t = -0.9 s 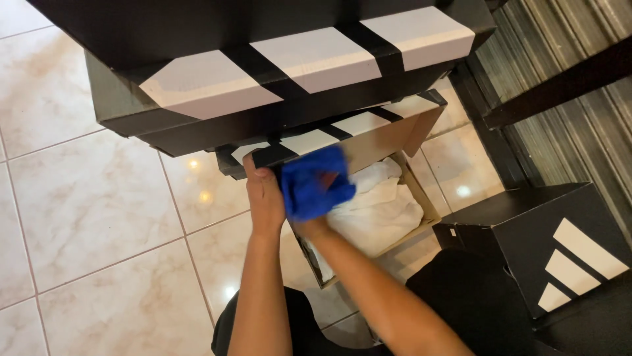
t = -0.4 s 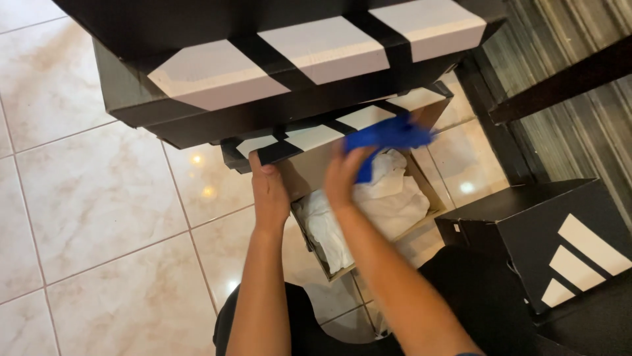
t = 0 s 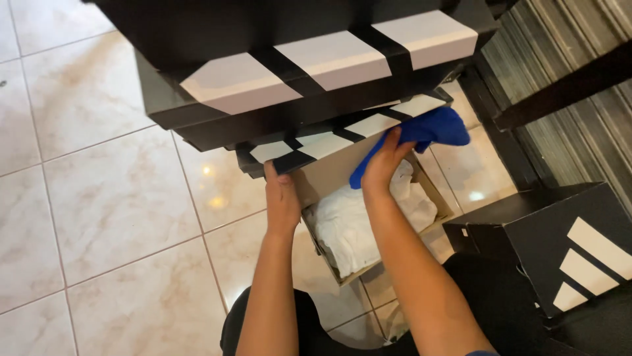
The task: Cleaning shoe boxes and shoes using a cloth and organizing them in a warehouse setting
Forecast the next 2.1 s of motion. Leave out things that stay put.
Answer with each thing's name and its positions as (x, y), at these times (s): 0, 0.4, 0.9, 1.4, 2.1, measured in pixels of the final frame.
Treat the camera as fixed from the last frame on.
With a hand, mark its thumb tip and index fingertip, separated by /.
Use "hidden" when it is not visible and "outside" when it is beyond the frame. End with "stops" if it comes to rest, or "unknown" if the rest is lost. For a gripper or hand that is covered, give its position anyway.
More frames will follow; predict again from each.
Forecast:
blue cloth: (423, 133) (325, 242) (437, 189) (410, 182) outside
black shoe box with white stripes: (357, 200) (371, 194) (382, 225) (363, 226) (537, 211)
left hand: (277, 171)/(285, 153) (302, 200)/(300, 182) (327, 217)/(298, 199) (313, 206)/(303, 213) (477, 199)/(440, 174)
right hand: (387, 124)/(409, 132) (341, 260)/(332, 241) (427, 174)/(428, 166) (395, 185)/(402, 174) (617, 161)/(600, 164)

